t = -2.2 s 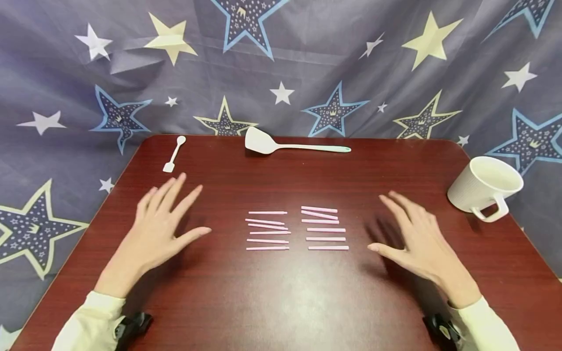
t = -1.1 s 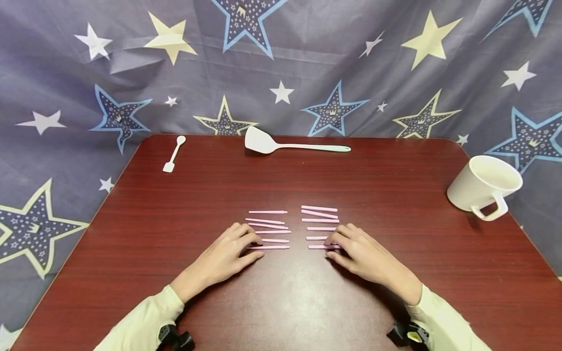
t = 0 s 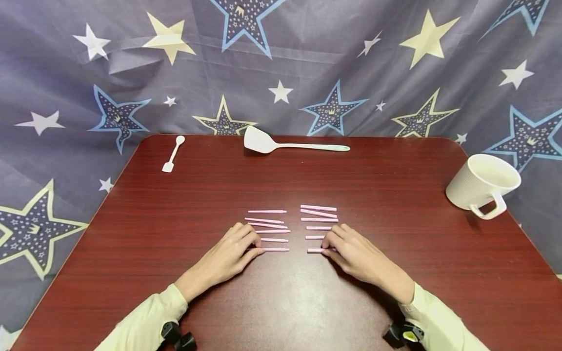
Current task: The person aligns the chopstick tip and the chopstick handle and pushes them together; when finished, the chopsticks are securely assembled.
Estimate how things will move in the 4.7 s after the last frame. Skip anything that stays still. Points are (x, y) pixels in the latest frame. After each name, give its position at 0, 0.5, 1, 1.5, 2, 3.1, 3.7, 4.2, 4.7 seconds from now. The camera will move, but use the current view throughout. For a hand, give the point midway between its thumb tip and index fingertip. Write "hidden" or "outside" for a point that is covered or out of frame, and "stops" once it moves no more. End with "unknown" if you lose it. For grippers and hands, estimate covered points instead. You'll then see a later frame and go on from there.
pink chopstick tip: (269, 250) (265, 241) (265, 230) (266, 225) (270, 225) (268, 226) (265, 220) (267, 205) (272, 198)
pink chopstick handle: (324, 251) (328, 242) (329, 230) (321, 226) (312, 227) (310, 230) (311, 227) (302, 231) (293, 240)
left hand: (256, 248) (252, 241) (249, 228) (251, 220) (254, 219) (252, 220) (254, 217) (258, 197) (268, 192)
right hand: (318, 249) (322, 242) (324, 232) (316, 225) (308, 226) (306, 227) (303, 227) (293, 235) (283, 241)

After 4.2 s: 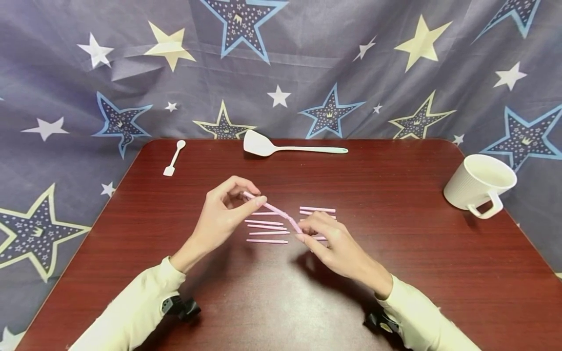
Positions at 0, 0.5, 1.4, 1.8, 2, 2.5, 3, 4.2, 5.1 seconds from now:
pink chopstick tip: (265, 205) (269, 198) (280, 192) (281, 192) (282, 192) (282, 192) (282, 190) (273, 180) (274, 171)
pink chopstick handle: (299, 231) (291, 240) (290, 242) (290, 243) (288, 243) (287, 245) (285, 243) (278, 228) (276, 213)
left hand: (256, 198) (266, 192) (277, 189) (277, 189) (278, 189) (280, 189) (280, 188) (270, 163) (269, 154)
right hand: (291, 235) (281, 241) (279, 238) (279, 237) (277, 236) (276, 236) (276, 235) (273, 246) (273, 231)

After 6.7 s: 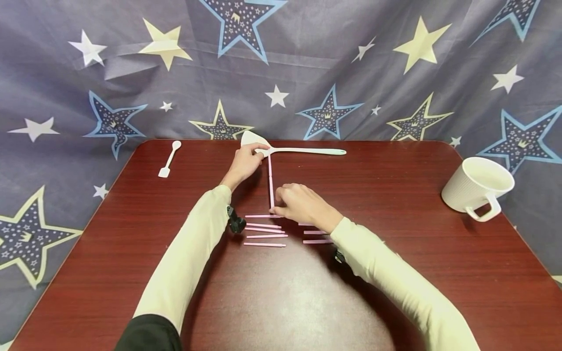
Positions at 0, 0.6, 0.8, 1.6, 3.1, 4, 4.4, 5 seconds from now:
left hand: (260, 151) (261, 156) (262, 157) (262, 158) (249, 232) (249, 245) stops
right hand: (271, 208) (273, 208) (273, 207) (273, 205) (322, 232) (321, 243) stops

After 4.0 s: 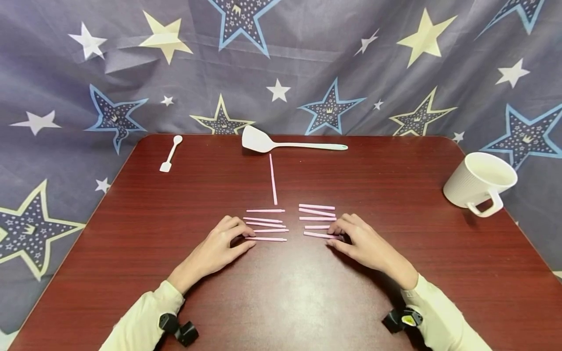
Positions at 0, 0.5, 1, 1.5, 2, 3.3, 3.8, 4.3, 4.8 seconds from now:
pink chopstick tip: (265, 239) (266, 239) (266, 239) (265, 229) (267, 225) (266, 226) (264, 213) (279, 189) (287, 189)
pink chopstick handle: (323, 236) (322, 237) (322, 238) (326, 231) (319, 227) (315, 229) (305, 236) (289, 234) (287, 238)
left hand: (250, 240) (248, 239) (247, 239) (243, 230) (244, 226) (245, 226) (246, 199) (276, 177) (287, 179)
right hand: (322, 238) (319, 240) (320, 238) (323, 232) (318, 226) (314, 230) (301, 238) (283, 241) (280, 242)

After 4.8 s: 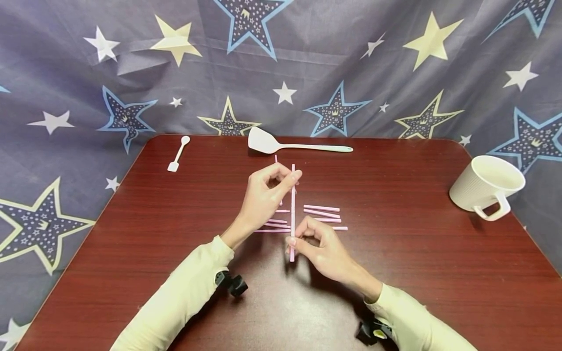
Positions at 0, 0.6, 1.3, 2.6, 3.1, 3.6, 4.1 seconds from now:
pink chopstick tip: (293, 189) (285, 181) (283, 179) (286, 165) stops
pink chopstick handle: (292, 238) (285, 227) (283, 224) (288, 197) (286, 194) stops
left hand: (293, 179) (283, 160) (282, 157) (275, 149) (271, 153) stops
right hand: (285, 242) (278, 248) (279, 242) (287, 212) (286, 206) (285, 203) (284, 202)

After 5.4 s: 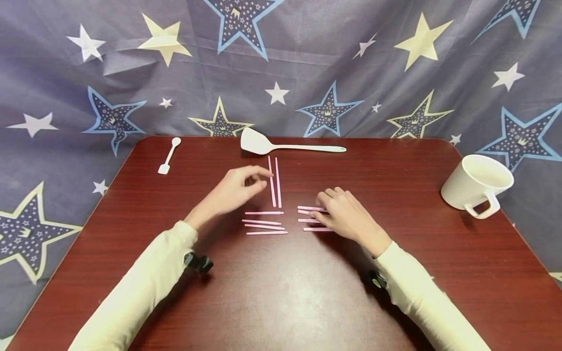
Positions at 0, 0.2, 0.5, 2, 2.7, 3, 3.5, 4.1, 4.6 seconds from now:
left hand: (264, 180) (257, 206) (254, 222) (252, 236) (251, 236) (251, 236) (250, 236) (245, 227) (247, 223)
right hand: (310, 211) (319, 217) (323, 225) (322, 230) (321, 230) (321, 229) (321, 229) (318, 228) (314, 227)

